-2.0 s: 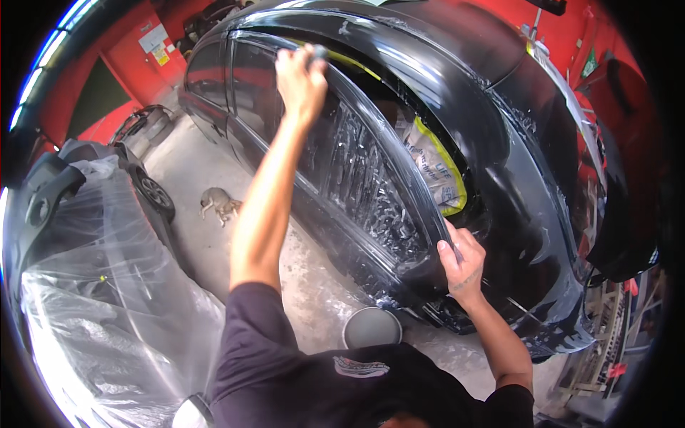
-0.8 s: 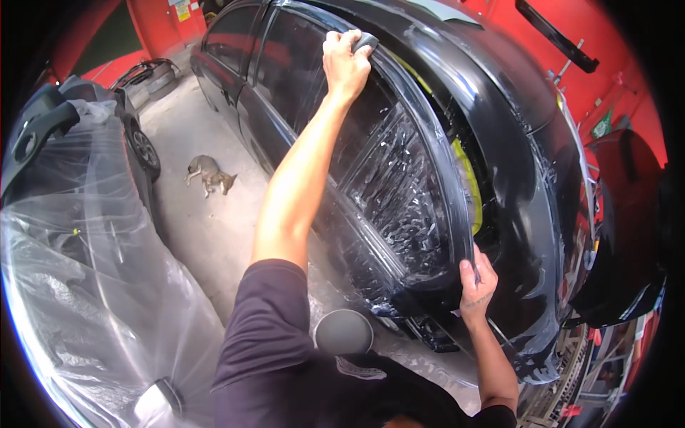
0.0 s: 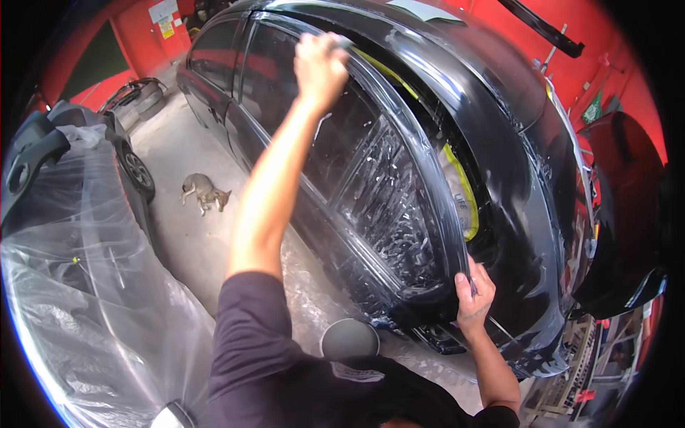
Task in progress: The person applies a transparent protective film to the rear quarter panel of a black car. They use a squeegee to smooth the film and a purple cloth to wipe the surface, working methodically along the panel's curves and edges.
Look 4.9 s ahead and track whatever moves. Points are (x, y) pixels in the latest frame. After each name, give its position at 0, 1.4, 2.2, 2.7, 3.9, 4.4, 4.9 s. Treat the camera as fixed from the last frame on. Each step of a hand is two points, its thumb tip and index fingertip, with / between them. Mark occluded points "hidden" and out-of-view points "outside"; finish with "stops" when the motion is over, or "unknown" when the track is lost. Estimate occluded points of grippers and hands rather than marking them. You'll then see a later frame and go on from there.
left hand: (342, 54)/(336, 40) (343, 46)/(337, 35) (353, 54)/(346, 40) (333, 39)/(326, 27) (381, 95)/(380, 73) (347, 52)/(343, 40) (349, 51)/(343, 37)

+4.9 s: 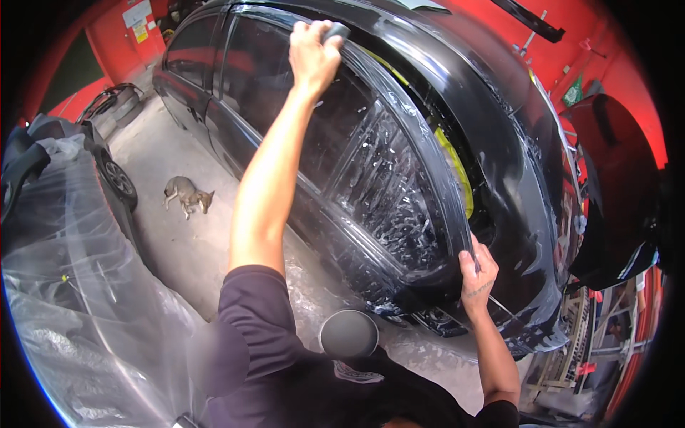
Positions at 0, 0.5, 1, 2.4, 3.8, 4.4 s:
gray and yellow sandpaper sheet: (337, 32) (343, 29) (376, 62) (464, 265) (458, 260) (459, 263)
pale green sanding block: hidden hidden hidden hidden (307, 53) (381, 64)
purple cloth: hidden hidden hidden (466, 311) (450, 313) (450, 313)
left hand: (338, 38)/(332, 25) (346, 39)/(338, 25) (372, 74)/(372, 60) (468, 274)/(454, 255) (311, 63)/(297, 47) (375, 77)/(373, 56)
right hand: (462, 252)/(468, 232) (462, 256)/(466, 231) (461, 254)/(466, 230) (458, 299)/(473, 256) (467, 268)/(457, 261) (468, 271)/(459, 260)

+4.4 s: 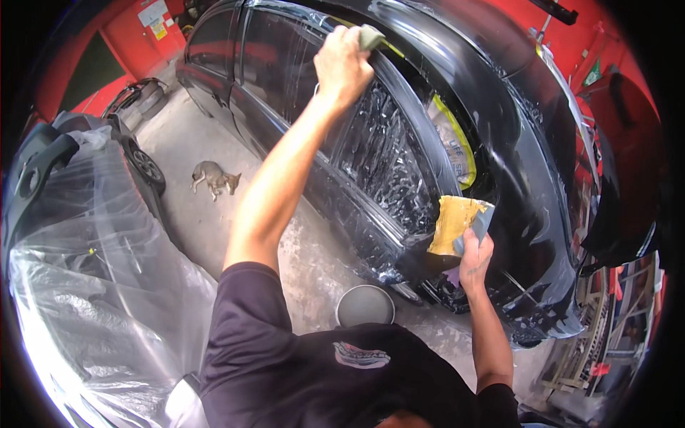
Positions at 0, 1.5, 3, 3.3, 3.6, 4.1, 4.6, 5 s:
gray and yellow sandpaper sheet: (460, 225) (483, 231) (491, 221) (487, 226) (483, 227) (471, 243) (458, 262) (461, 260)
pale green sanding block: (369, 39) (450, 242) (440, 278) (477, 212) (453, 269) (480, 225) (431, 260) (457, 254)
purple cloth: (453, 276) (450, 275) (472, 265) (457, 267) (457, 271) (450, 274) (444, 293) (447, 294)
left hand: (365, 50)/(361, 33) (435, 254)/(446, 236) (431, 279)/(437, 263) (464, 218)/(475, 203) (437, 276)/(454, 265) (462, 231)/(479, 218) (421, 268)/(429, 252) (441, 257)/(457, 248)
right hand: (469, 231)/(461, 222) (486, 233)/(478, 212) (493, 226)/(478, 217) (485, 235)/(466, 219) (482, 236)/(467, 223) (472, 245)/(460, 237) (461, 267)/(447, 251) (466, 265)/(454, 252)

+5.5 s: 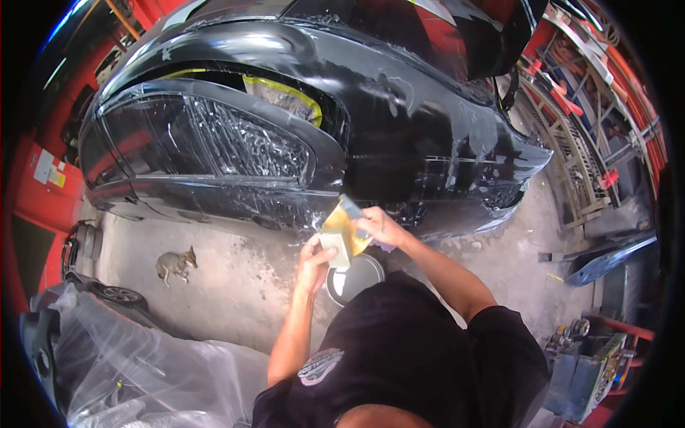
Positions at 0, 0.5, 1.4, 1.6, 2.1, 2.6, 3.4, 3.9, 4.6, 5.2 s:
gray and yellow sandpaper sheet: (347, 223) (353, 244) (345, 240) (354, 239) (336, 242) (283, 259) (303, 245) (317, 252) (340, 234) (349, 237)
pale green sanding block: (335, 249) (340, 257) (348, 259) (357, 259) (339, 264) (295, 274) (335, 242) (348, 248) (361, 233) (360, 228)
purple cloth: (385, 244) (393, 243) (406, 241) (398, 248) (386, 257) (353, 252) (378, 257) (394, 254) (386, 232) (386, 227)
left hand: (335, 249)/(333, 231) (337, 254)/(338, 240) (349, 254)/(338, 249) (358, 255)/(346, 247) (339, 260)/(328, 250) (293, 270)/(283, 262) (302, 268)/(276, 254) (316, 265)/(306, 257) (348, 245)/(343, 249) (350, 244)/(345, 241)
right hand: (354, 223)/(351, 228) (354, 249)/(353, 241) (380, 238)/(370, 225) (374, 244)/(363, 232) (361, 254)/(352, 249) (341, 260)/(327, 241) (348, 251)/(325, 225) (367, 251)/(343, 238) (372, 243)/(360, 214) (375, 242)/(357, 207)

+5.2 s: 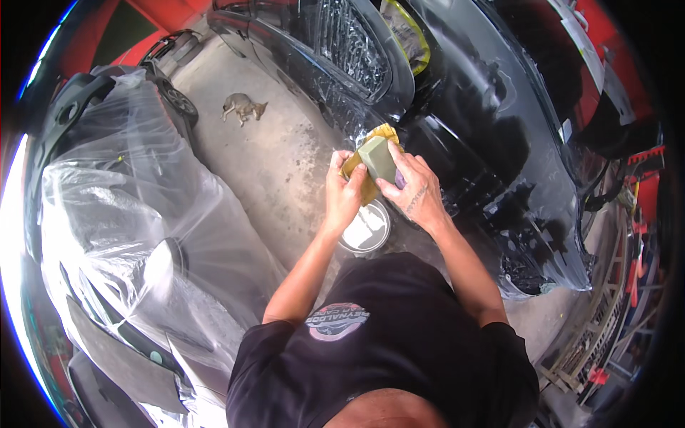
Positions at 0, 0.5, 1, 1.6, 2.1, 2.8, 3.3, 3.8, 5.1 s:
gray and yellow sandpaper sheet: (365, 160) (371, 152) (339, 147) (309, 163) (307, 203) (356, 230) (366, 244) (329, 195) outside
pale green sanding block: (379, 160) (376, 160) (336, 156) hidden hidden hidden hidden hidden hidden
purple cloth: (400, 180) (397, 180) (405, 189) (362, 207) (337, 218) (382, 231) (371, 235) (363, 218) (391, 147)
left hand: (361, 167)/(360, 162) (370, 169)/(363, 151) (329, 156)/(324, 142) (306, 160)/(311, 155) (304, 196)/(306, 194) (361, 231)/(357, 232) (364, 237)/(361, 241) (332, 199)/(321, 192) outside
right hand: (382, 183)/(390, 143) (383, 183)/(386, 140) (381, 171)/(388, 144) (322, 175)/(309, 150) (328, 212)/(328, 194) (376, 228)/(376, 224) (367, 234)/(366, 230) (357, 214)/(354, 210) (395, 119)/(402, 139)

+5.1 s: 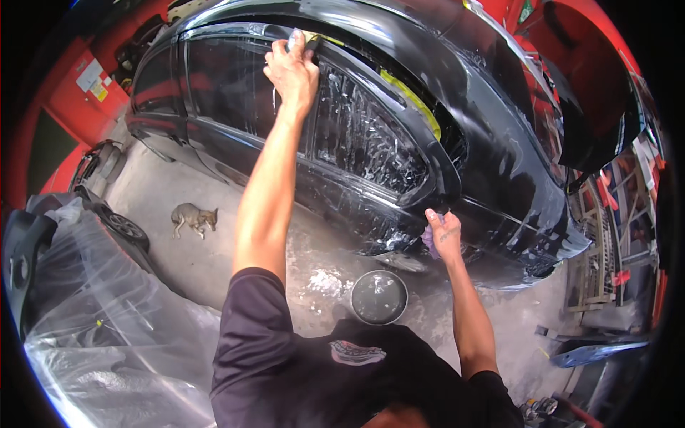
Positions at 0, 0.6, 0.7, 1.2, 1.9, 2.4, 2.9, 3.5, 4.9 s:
gray and yellow sandpaper sheet: (304, 42) (421, 127) (387, 85) (288, 28) (328, 44) (360, 52) (320, 36) (202, 27) (202, 33)
purple cloth: (431, 235) (433, 241) (433, 243) (431, 249) (430, 248) (430, 246) (430, 256) (443, 260) (453, 272)
left hand: (313, 57)/(311, 34) (407, 145)/(430, 123) (373, 106)/(386, 82) (282, 46)/(288, 24) (315, 62)/(329, 39) (341, 75)/(361, 52) (309, 51)/(317, 32) (206, 31)/(205, 22) (206, 41)/(199, 31)
right hand: (428, 209)/(435, 224) (429, 216)/(434, 229) (431, 215)/(434, 227) (434, 219)/(437, 228) (436, 219)/(440, 226) (436, 217)/(439, 232) (441, 228)/(444, 237) (461, 227)/(460, 237) (468, 236)/(478, 246)

